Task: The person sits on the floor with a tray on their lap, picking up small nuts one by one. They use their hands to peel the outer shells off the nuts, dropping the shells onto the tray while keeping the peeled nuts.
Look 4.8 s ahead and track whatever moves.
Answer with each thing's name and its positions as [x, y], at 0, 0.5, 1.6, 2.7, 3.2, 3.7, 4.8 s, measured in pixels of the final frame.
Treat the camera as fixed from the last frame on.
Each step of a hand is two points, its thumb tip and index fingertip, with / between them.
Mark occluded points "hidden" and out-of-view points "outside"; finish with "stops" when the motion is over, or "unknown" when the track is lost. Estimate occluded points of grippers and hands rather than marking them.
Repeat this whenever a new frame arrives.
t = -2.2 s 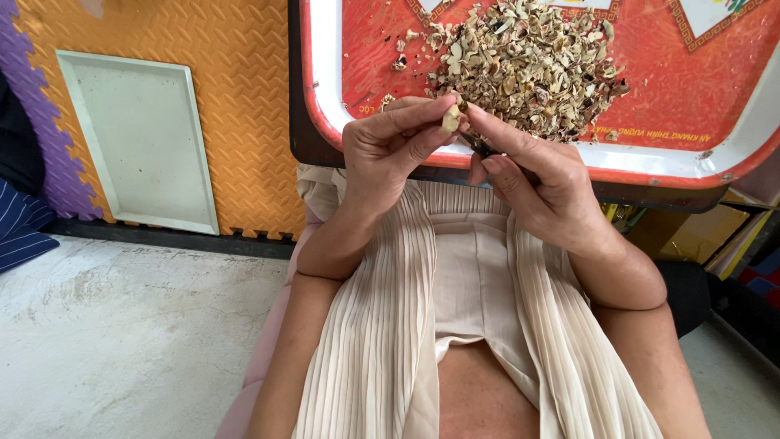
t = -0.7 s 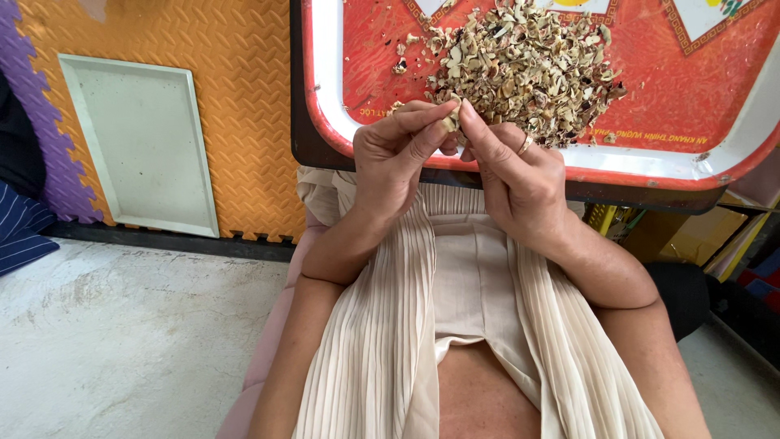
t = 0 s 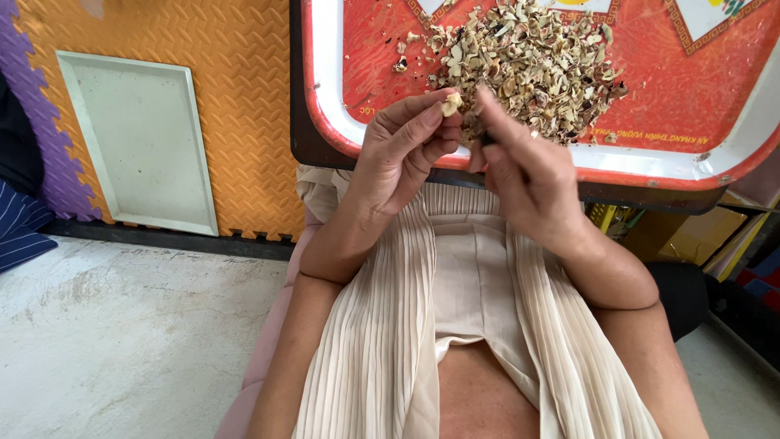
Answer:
small dark-handled peeling knife: [484, 138] hidden [497, 122] hidden outside [691, 22] outside
left hand: [435, 117]/[449, 92] [443, 129]/[444, 109] [447, 127]/[451, 105] [420, 65]/[425, 29] unknown
right hand: [491, 147]/[486, 97] [486, 145]/[467, 114] [501, 132]/[492, 81] outside outside [650, 22]/[647, 5] [450, 7]/outside

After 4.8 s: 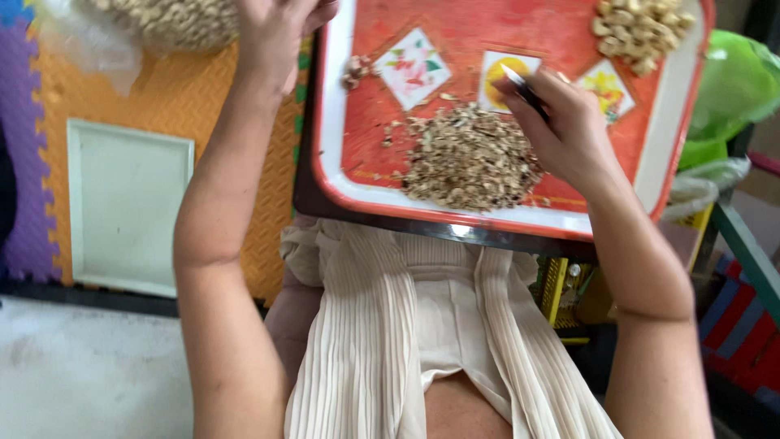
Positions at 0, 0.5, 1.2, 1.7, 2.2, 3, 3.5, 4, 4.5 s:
small dark-handled peeling knife: [526, 91] [492, 88] [453, 84] [518, 175] [481, 217] [472, 224] hidden hidden hidden
whole curved cashew nut: hidden [337, 43] [360, 123] [455, 171] [458, 203] [455, 213] [456, 209] [459, 209] [468, 201]
small bunch of unpeeled cashews: [356, 72] [405, 66] [421, 133] stops
right hand: [507, 95]/[499, 85] [412, 66]/[404, 64] [441, 98]/[446, 111] [525, 178]/[506, 139] [498, 223]/[475, 197] [491, 227]/[471, 206] [488, 226]/[464, 215] [492, 224]/[467, 212] [485, 222]/[471, 198]

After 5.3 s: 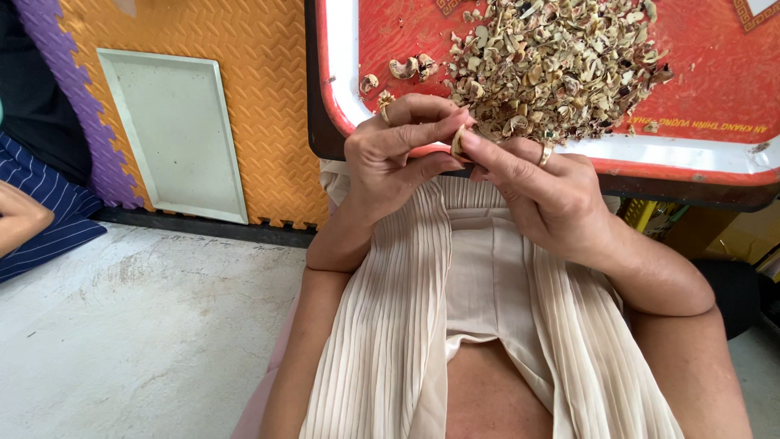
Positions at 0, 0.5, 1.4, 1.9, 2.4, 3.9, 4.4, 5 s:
small dark-handled peeling knife: hidden hidden [515, 136] [485, 172] hidden hidden [512, 130] [500, 156]
whole curved cashew nut: [459, 143] [464, 151] [465, 135] [459, 155] [460, 164] [474, 140] [465, 119] [473, 129]
left hand: [463, 163]/[460, 115] [471, 168]/[462, 127] [467, 157]/[462, 114] [455, 173]/[465, 128] [460, 180]/[462, 141] [472, 160]/[467, 137] [451, 132]/[446, 97] [463, 134]/[467, 111]
right hand: [486, 166]/[460, 135] [489, 171]/[469, 140] [516, 154]/[507, 105] [499, 182]/[479, 144] [501, 172]/[473, 154] [496, 156]/[491, 123] [511, 141]/[502, 93] [506, 168]/[494, 125]

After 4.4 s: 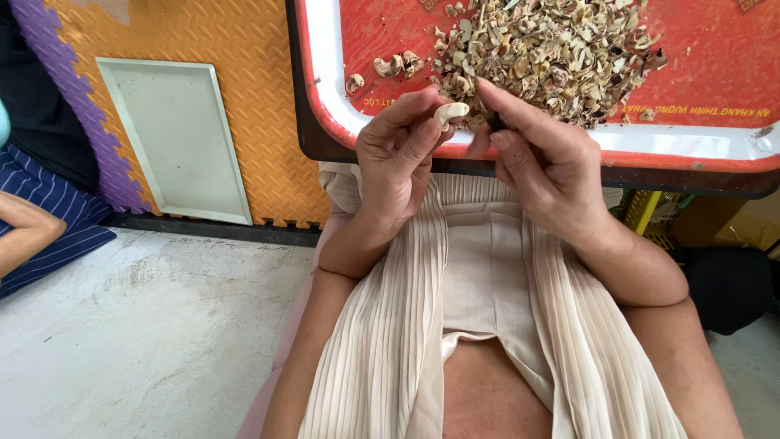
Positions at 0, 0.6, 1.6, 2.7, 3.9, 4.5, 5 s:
small dark-handled peeling knife: [497, 123] [485, 151] [482, 146] [533, 115] [467, 143] [466, 145] [491, 133]
whole curved cashew nut: [450, 113] [456, 125] [459, 130] hidden hidden hidden hidden
small cashew piece: hidden hidden hidden hidden [425, 115] [445, 124] [476, 118]
left hand: [436, 127]/[429, 92] [446, 130]/[449, 106] [446, 132]/[456, 109] [392, 107]/[401, 90] [415, 119]/[421, 116] [429, 126]/[437, 123] [457, 131]/[463, 127]
right hand: [497, 134]/[485, 85] [492, 162]/[477, 119] [496, 145]/[478, 117] [530, 121]/[522, 79] [477, 152]/[461, 106] [479, 150]/[462, 120] [499, 143]/[494, 105]

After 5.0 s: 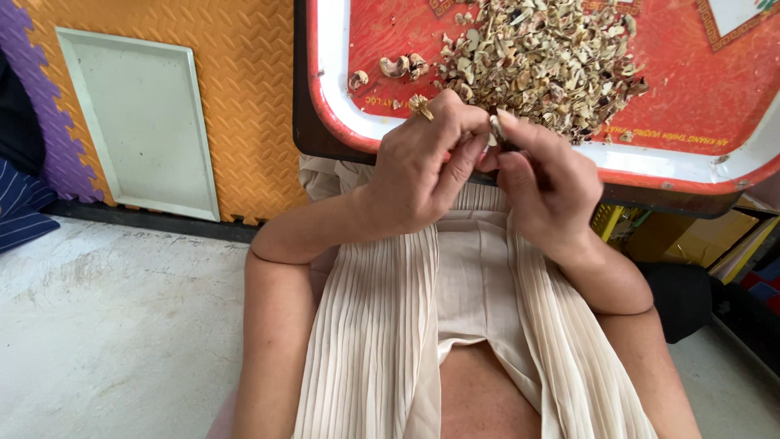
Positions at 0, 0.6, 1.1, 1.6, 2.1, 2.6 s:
small dark-handled peeling knife: [505, 143] [583, 155] outside [533, 108] [563, 147] [518, 171]
whole curved cashew nut: hidden hidden hidden [485, 83] [510, 115] [495, 138]
small cashew piece: [494, 127] [521, 147] hidden hidden hidden hidden
left hand: [477, 137]/[483, 134] [505, 150]/[508, 150] [426, 60]/[479, 40] [409, 63]/[504, 4] [499, 127]/[506, 102] [486, 134]/[493, 113]
right hand: [511, 153]/[510, 116] [524, 148]/[526, 138] outside [502, 96]/[514, 74] [500, 123]/[517, 109] [521, 178]/[513, 134]

